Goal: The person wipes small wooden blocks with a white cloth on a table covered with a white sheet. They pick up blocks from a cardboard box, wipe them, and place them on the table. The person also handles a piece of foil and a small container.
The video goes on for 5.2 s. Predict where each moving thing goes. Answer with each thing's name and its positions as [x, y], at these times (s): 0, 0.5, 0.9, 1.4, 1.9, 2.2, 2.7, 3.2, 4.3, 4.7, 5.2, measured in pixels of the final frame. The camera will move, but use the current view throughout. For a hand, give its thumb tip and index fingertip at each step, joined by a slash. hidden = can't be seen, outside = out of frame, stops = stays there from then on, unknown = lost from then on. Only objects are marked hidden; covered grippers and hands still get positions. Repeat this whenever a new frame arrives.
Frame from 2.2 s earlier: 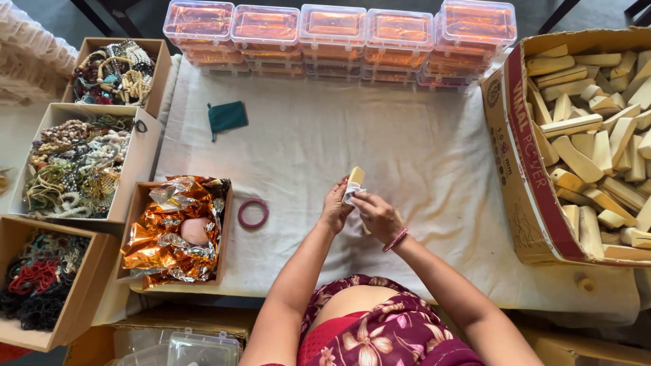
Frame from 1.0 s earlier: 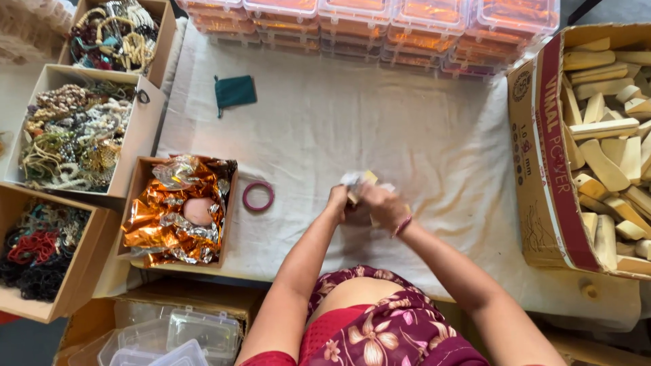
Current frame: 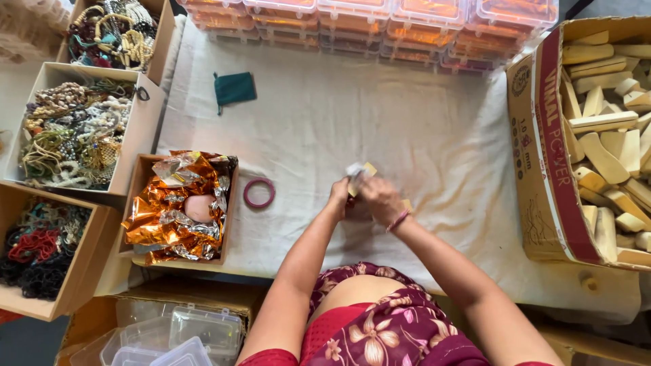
white cloth: [355, 171] [364, 169] [353, 181] [373, 166] [353, 182] [358, 174] [356, 171] [368, 169] [358, 175] [353, 180] [375, 162]
right hand: [366, 193]/[360, 181] [366, 191]/[363, 179] [360, 197]/[355, 184] [367, 185]/[366, 171] [357, 200]/[356, 184] [362, 195]/[360, 183] [359, 193]/[358, 175] [364, 190]/[363, 177] [363, 195]/[361, 178] [361, 196]/[356, 183] [369, 186]/[368, 168]

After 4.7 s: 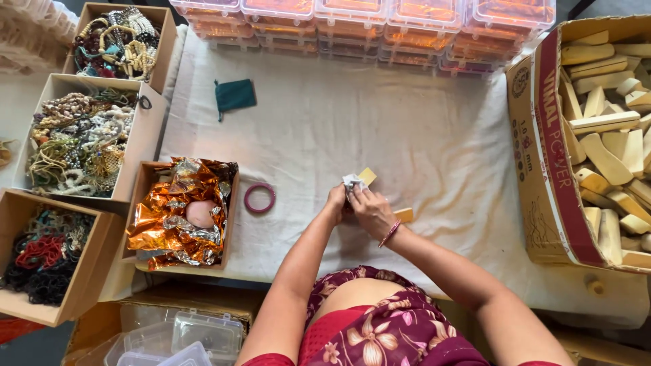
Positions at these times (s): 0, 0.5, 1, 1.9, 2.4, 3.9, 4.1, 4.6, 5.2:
white cloth: [352, 183] [374, 165] [355, 179] [367, 150] [349, 154] [383, 144] [358, 168] [364, 156] [378, 150]
grooved wooden block: [364, 179] [358, 183] [367, 175] [362, 178] [362, 144] [367, 167] [370, 155] [369, 164] [368, 175]
left hand: [347, 179]/[355, 188] [348, 178]/[356, 190] [347, 173]/[358, 186] [359, 168]/[369, 163] [351, 163]/[363, 156] [368, 166]/[371, 161] [356, 163]/[363, 154] [352, 163]/[364, 158] [360, 164]/[368, 159]
right hand: [360, 198]/[355, 185] [368, 189]/[367, 171] [360, 198]/[357, 181] [368, 182]/[366, 162] [358, 183]/[352, 165] [381, 164]/[379, 152] [360, 194]/[358, 184] [366, 188]/[358, 179] [385, 164]/[385, 149]

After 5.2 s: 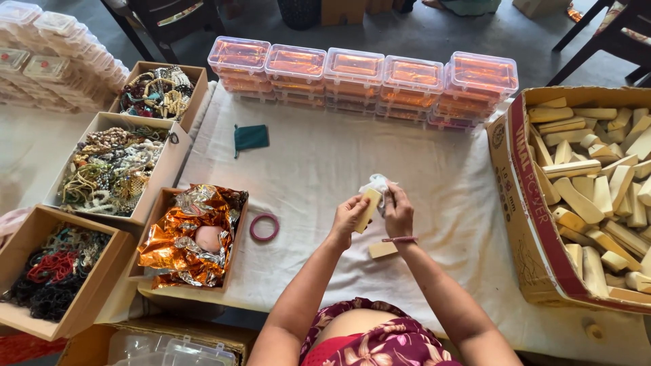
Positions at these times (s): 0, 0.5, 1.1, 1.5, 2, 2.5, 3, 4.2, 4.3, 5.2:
white cloth: [377, 185] [384, 193] [378, 197] [389, 197] [374, 214] [373, 215] [366, 200] [394, 247] [396, 239] [361, 211]
grooved wooden block: [368, 208] [372, 203] [362, 210] [374, 220] [366, 208] [361, 202] hidden [345, 211] stops
plain wooden block: [384, 249] [384, 249] [384, 249] [384, 249] [384, 249] [384, 249] [384, 249] [382, 242] [382, 235] [374, 191]
left hand: [361, 198]/[368, 195] [371, 207]/[370, 202] [361, 199]/[371, 199] [367, 206]/[372, 197] [364, 208]/[367, 200] [363, 202]/[362, 193] [360, 199]/[368, 196] [377, 219]/[374, 213] [376, 227]/[364, 215] [359, 203]/[369, 191]
right hand: [383, 198]/[384, 185] [391, 192]/[386, 192] [377, 222]/[376, 206] [393, 213]/[393, 201] [370, 226]/[378, 208] [376, 222]/[370, 210] [356, 231]/[363, 202] [391, 256]/[390, 241] [383, 246]/[387, 236] [358, 227]/[363, 205]

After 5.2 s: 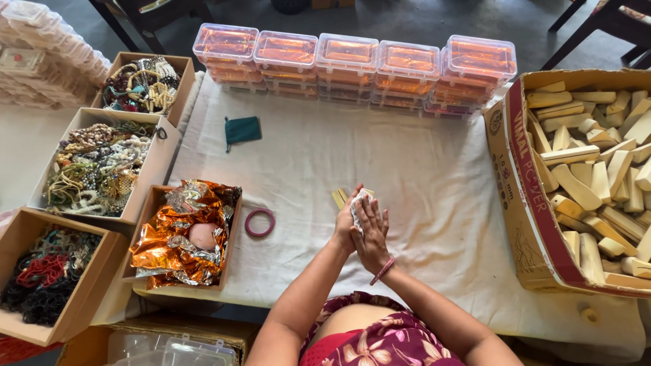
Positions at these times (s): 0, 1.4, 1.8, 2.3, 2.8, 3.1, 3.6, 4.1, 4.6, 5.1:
white cloth: [358, 206] [403, 191] [385, 202] [391, 204] [367, 202] [344, 221] [391, 208] [402, 205] [371, 202] [371, 198]
plain wooden block: [367, 194] [386, 224] [386, 234] [386, 244] [356, 242] [337, 217] hidden hidden hidden hidden
left hand: [356, 198]/[366, 185] [386, 215]/[385, 202] [381, 215]/[385, 213] [384, 222]/[391, 218] [356, 224]/[365, 219] [331, 215]/[343, 206] [378, 208]/[385, 198] [388, 207]/[395, 200] [364, 201]/[378, 200] [364, 204]/[373, 201]
right hand: [356, 222]/[360, 200] [404, 189]/[404, 187] [396, 193]/[393, 190] [403, 202]/[398, 200] [371, 200]/[366, 199] [330, 251]/[330, 228] [386, 223]/[390, 204] [401, 221]/[398, 204] [362, 223]/[363, 202] [359, 211]/[363, 195]

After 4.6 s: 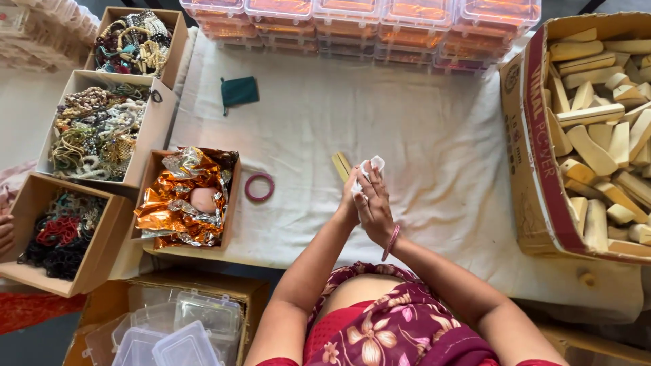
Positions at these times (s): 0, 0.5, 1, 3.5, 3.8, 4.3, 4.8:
white cloth: [370, 170] [370, 166] [375, 160] [380, 179] [361, 189] [397, 165] [388, 154]
grooved wooden block: [342, 167] [342, 167] [342, 167] [342, 167] [342, 167] [365, 161] [375, 184]
left hand: [364, 168]/[378, 167] [364, 172]/[373, 168] [367, 171]/[373, 161] [255, 358]/[255, 355] [318, 185]/[329, 182] [364, 169]/[361, 160] [374, 172]/[379, 163]
right hand: [361, 191]/[362, 170] [358, 179]/[363, 162] [361, 170]/[373, 151] [379, 187]/[379, 171] [368, 202]/[362, 195] [399, 173]/[396, 161] [386, 160]/[393, 145]

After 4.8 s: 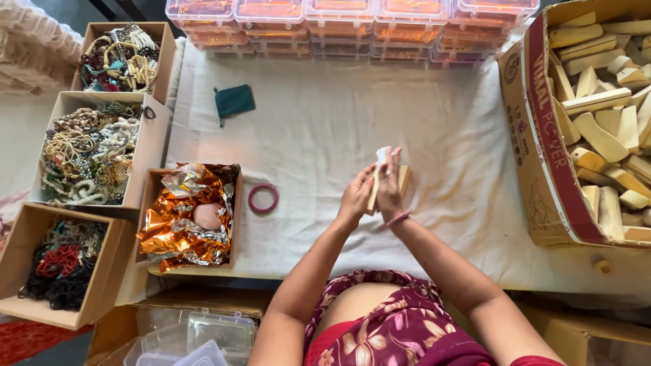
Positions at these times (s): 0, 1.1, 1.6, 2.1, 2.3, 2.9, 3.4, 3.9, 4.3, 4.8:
white cloth: [384, 158] [380, 168] [391, 157] [389, 157] [391, 159] [379, 175] [391, 182] [385, 167] stops
grooved wooden block: [373, 189] hidden hidden hidden [374, 176] [366, 182] [363, 177] [357, 178] stops
plain wooden block: [403, 180] [403, 180] [403, 180] [403, 180] [403, 180] hidden hidden hidden hidden [379, 209]
left hand: [371, 177]/[375, 166] [368, 177]/[378, 169] [365, 171]/[381, 174] [372, 175]/[377, 187] [372, 178]/[376, 173] [359, 172]/[373, 169] [372, 183]/[358, 167] [375, 185]/[383, 176] [372, 179]/[382, 182] [381, 180]/[391, 188]
right hand: [383, 165]/[389, 148] [364, 185]/[365, 168] [373, 169]/[381, 152] [373, 169]/[373, 160] [399, 155]/[393, 157] [378, 182]/[373, 167] [374, 195]/[390, 168] [370, 187]/[383, 163] [373, 176]/[376, 163] [392, 171]/[387, 167]

